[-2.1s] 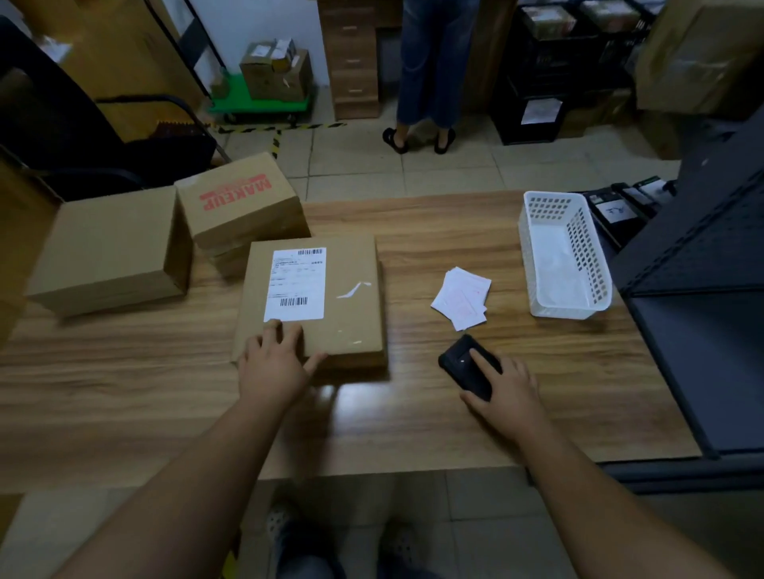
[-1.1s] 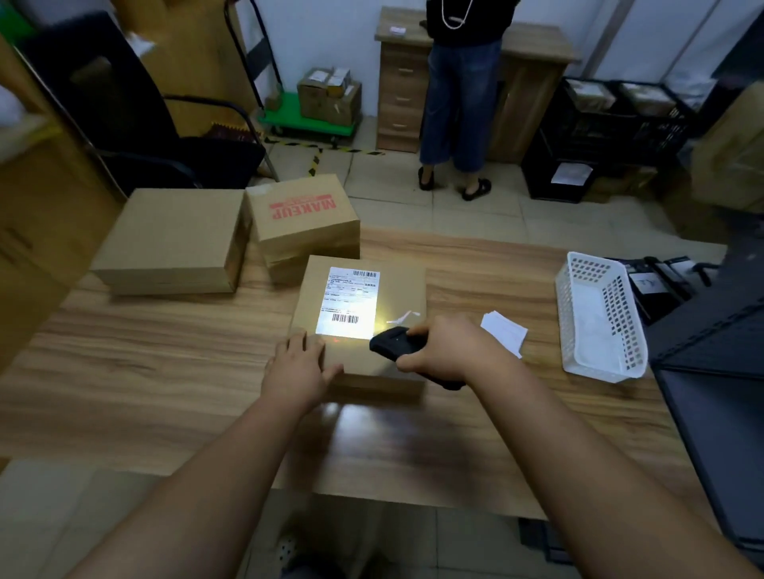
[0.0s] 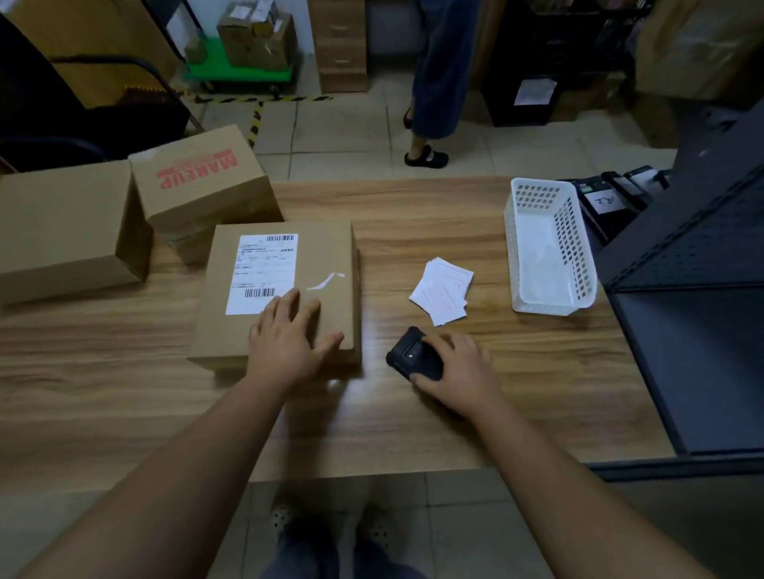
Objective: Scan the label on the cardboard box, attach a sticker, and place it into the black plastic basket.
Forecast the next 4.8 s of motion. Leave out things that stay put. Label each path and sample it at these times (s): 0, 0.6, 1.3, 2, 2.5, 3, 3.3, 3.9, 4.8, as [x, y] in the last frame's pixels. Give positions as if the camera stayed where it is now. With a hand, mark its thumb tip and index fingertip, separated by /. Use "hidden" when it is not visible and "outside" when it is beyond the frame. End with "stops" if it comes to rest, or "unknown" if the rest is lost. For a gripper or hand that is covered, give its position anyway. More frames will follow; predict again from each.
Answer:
white sticker with red stamp: [441, 291] [443, 289] [230, 267] [139, 203] [159, 143] [173, 148] [160, 135] [125, 148] [138, 203]
left hand: [337, 331]/[316, 300] [333, 339]/[315, 298] [230, 264]/[229, 272] [149, 201]/[159, 209] [165, 153]/[169, 159] [216, 179]/[227, 156] [197, 167]/[208, 147] [174, 178]/[185, 159] [200, 197]/[212, 187]
right hand: [414, 373]/[424, 337] [459, 302]/[462, 303] [253, 252]/[241, 237] [212, 245]/[205, 219] [235, 190]/[232, 195] [225, 179]/[239, 192] [212, 166]/[220, 180] [189, 179]/[187, 186] [206, 198]/[198, 206]

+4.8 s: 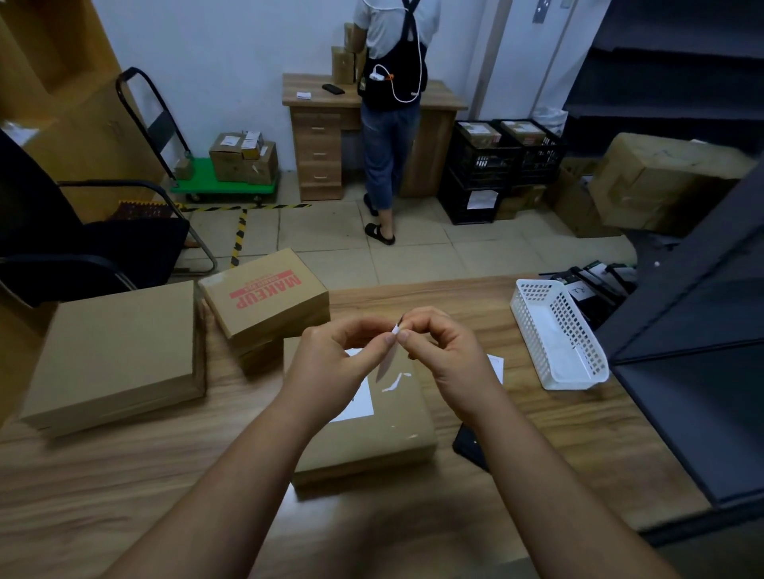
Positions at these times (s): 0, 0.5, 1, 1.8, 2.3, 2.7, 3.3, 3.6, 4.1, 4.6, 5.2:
white sticker with red stamp: [390, 349] [391, 335] [351, 323] [452, 308] [578, 315] [532, 302] [433, 319] [396, 346] [385, 356] stops
translucent sticker backing paper: hidden hidden hidden hidden [583, 319] [563, 347] [565, 359] [565, 359] [565, 359] [565, 359] hidden
left hand: [390, 334]/[401, 326] [384, 342]/[399, 336] [342, 337]/[349, 322] [432, 301]/[437, 311] [568, 307]/[579, 313] [516, 298]/[522, 303] [440, 336]/[437, 335] [375, 376]/[362, 361] [344, 411]/[324, 384] [344, 408]/[325, 379] [344, 407]/[325, 375]
right hand: [398, 334]/[396, 341] [394, 339]/[392, 348] [349, 337]/[350, 344] [468, 323]/[466, 326] [582, 316]/[580, 323] [583, 340]/[576, 340] [439, 324]/[443, 331] [413, 350]/[414, 352] [390, 351]/[400, 355] [404, 361]/[398, 341] [406, 387]/[405, 365]

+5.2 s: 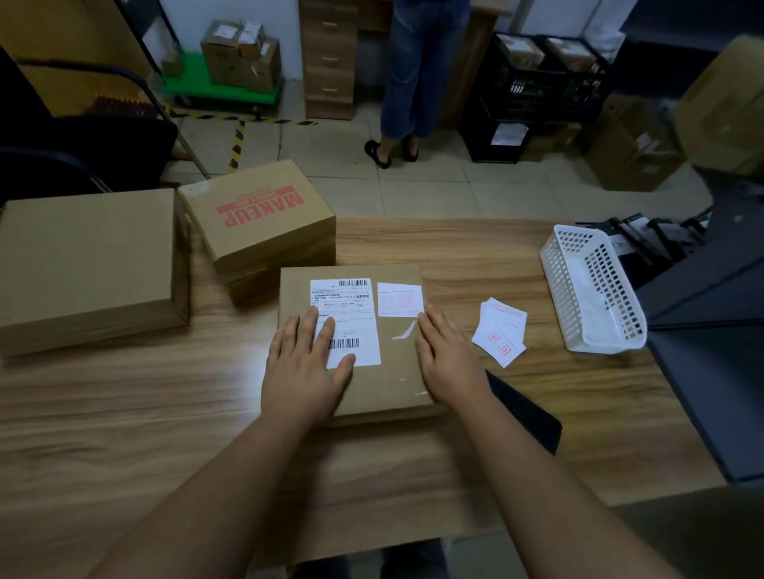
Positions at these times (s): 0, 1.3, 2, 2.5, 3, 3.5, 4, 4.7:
flat cardboard box with shipping label: [356, 343] [354, 321] hidden hidden hidden hidden hidden hidden
white sticker with red stamp: [400, 300] [398, 261] hidden hidden hidden hidden hidden hidden
left hand: [349, 353]/[327, 314] [332, 443]/[268, 386] unknown
right hand: [421, 336]/[420, 311] [440, 389]/[434, 330] outside unknown

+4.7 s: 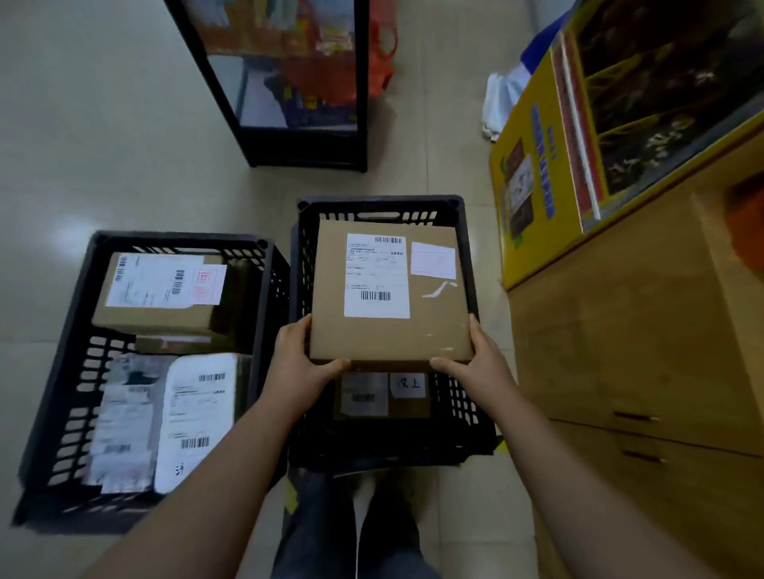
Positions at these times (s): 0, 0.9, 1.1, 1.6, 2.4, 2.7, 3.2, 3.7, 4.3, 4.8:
flat cardboard box with shipping label: [389, 293] [380, 266] [380, 269] [405, 304] hidden hidden hidden hidden hidden hidden
white sticker with red stamp: [433, 260] [416, 240] [415, 242] hidden hidden hidden hidden hidden hidden hidden
left hand: [354, 359]/[317, 313] [349, 323]/[321, 287] [348, 320]/[321, 285] [460, 340]/[476, 267] unknown
right hand: [429, 358]/[469, 311] [414, 322]/[445, 281] [416, 321]/[448, 282] [533, 354]/[562, 309] unknown

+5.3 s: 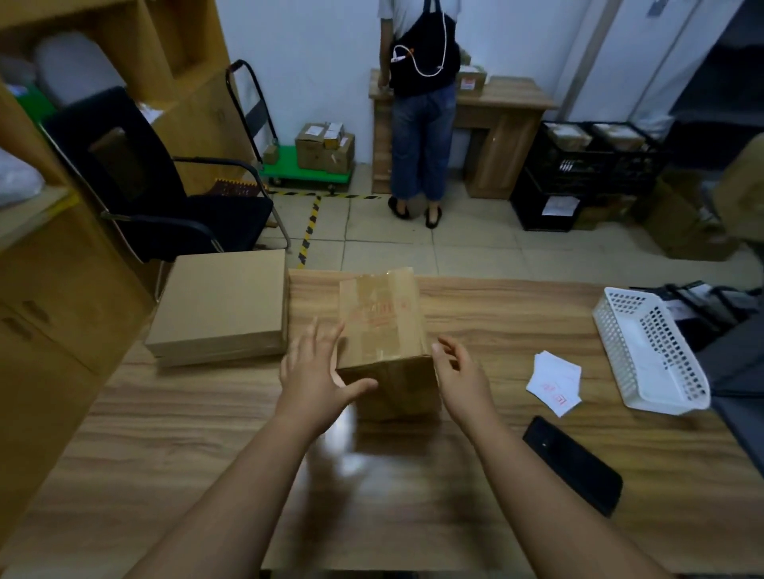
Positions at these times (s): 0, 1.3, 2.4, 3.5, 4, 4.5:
black handheld scanner: [573, 464] [560, 459] [536, 381] [542, 375] [510, 431] [525, 444]
cardboard box printed MAKEUP: [386, 340] [411, 366] [428, 381] [429, 362] stops
left hand: [375, 380]/[344, 318] [467, 390]/[426, 358] [424, 424]/[394, 384] [440, 387]/[411, 359] [481, 384]/[444, 353] [474, 383]/[439, 355]
right hand: [433, 344]/[437, 336] [574, 494]/[571, 442] [544, 402]/[538, 354] [547, 389]/[537, 359] [517, 458]/[517, 415] [551, 404]/[575, 386]

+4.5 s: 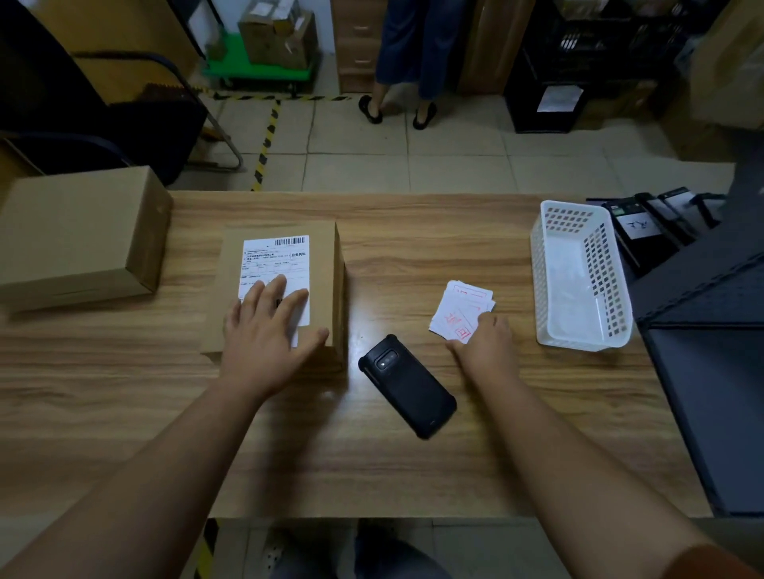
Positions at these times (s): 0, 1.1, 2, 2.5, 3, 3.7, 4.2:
white sticker with red stamp: [461, 313] [470, 317] [271, 288] [258, 254] [261, 249] [247, 406] [247, 406]
left hand: [322, 328]/[299, 294] [320, 330]/[302, 288] [234, 286]/[232, 288] [214, 244]/[212, 262] [215, 237]/[214, 254] [219, 292]/[226, 281] [212, 346]/[210, 323]
right hand: [448, 342]/[481, 321] [489, 318]/[485, 324] [273, 262]/[263, 257] [275, 278]/[271, 266] [286, 274]/[283, 268] [298, 288]/[296, 296] [240, 398]/[244, 400]

